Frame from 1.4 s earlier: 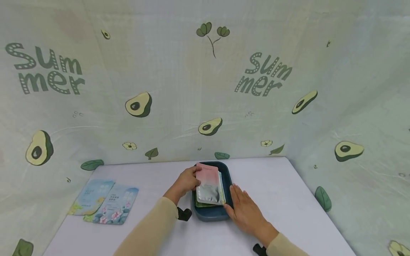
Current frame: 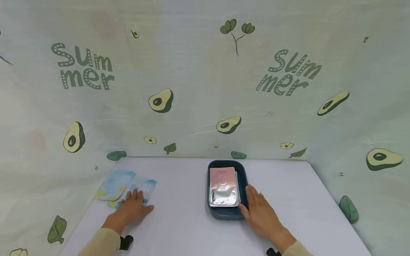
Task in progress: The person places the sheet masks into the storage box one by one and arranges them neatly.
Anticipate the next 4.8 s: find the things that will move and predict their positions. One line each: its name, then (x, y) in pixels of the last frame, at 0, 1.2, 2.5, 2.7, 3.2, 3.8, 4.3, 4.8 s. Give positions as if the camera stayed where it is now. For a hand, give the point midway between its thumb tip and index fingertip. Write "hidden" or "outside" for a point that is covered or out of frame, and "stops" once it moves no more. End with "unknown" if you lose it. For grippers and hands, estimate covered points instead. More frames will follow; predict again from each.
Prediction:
blue sheet mask packet with pink flowers: (140, 192) (173, 196) (173, 185) (172, 184) (168, 184) (170, 186) (175, 186) (185, 177)
left hand: (146, 199) (169, 194) (167, 181) (166, 179) (160, 178) (161, 178) (167, 177) (176, 168)

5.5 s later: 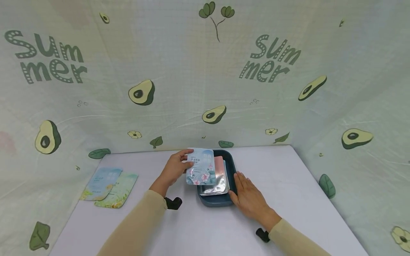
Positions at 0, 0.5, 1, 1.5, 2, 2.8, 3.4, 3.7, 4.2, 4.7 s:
blue sheet mask packet with pink flowers: (201, 166) (212, 169) (213, 170) (212, 172) (214, 177) stops
light blue and yellow sheet mask packet: (101, 184) (101, 184) (101, 184) (101, 184) (101, 184) (101, 184) (102, 183) (111, 182) (137, 184) (155, 190)
left hand: (194, 159) (205, 160) (206, 162) (205, 163) (204, 157) (147, 173) (111, 188) (120, 189) (146, 197) (163, 199)

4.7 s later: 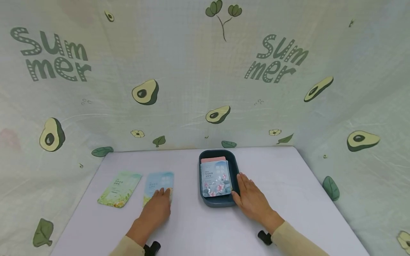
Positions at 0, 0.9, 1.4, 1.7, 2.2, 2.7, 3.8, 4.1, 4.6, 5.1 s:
light blue and yellow sheet mask packet: (158, 189) (160, 189) (159, 183) (160, 179) (162, 177) (163, 173) (178, 170) (191, 167) (211, 166) (218, 172)
left hand: (166, 199) (155, 188) (155, 181) (154, 175) (155, 170) (154, 166) (170, 166) (183, 162) (205, 161) (212, 167)

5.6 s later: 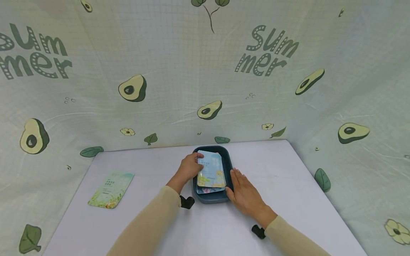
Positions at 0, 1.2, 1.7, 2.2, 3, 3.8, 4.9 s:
light green sheet mask packet: (111, 190) (111, 190) (111, 190) (112, 190) (135, 189) (155, 194) (154, 193)
left hand: (204, 163) (188, 161) (142, 175) (107, 192) (134, 195) (148, 192) (150, 189)

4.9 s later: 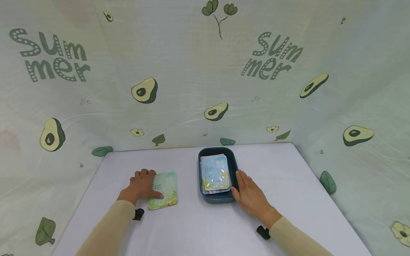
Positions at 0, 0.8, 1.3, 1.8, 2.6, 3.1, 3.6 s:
light green sheet mask packet: (163, 191) (166, 178) (164, 177) (167, 177) (192, 164) (217, 169) (217, 170)
left hand: (158, 188) (159, 176) (154, 170) (156, 171) (183, 159) (210, 161) (206, 160)

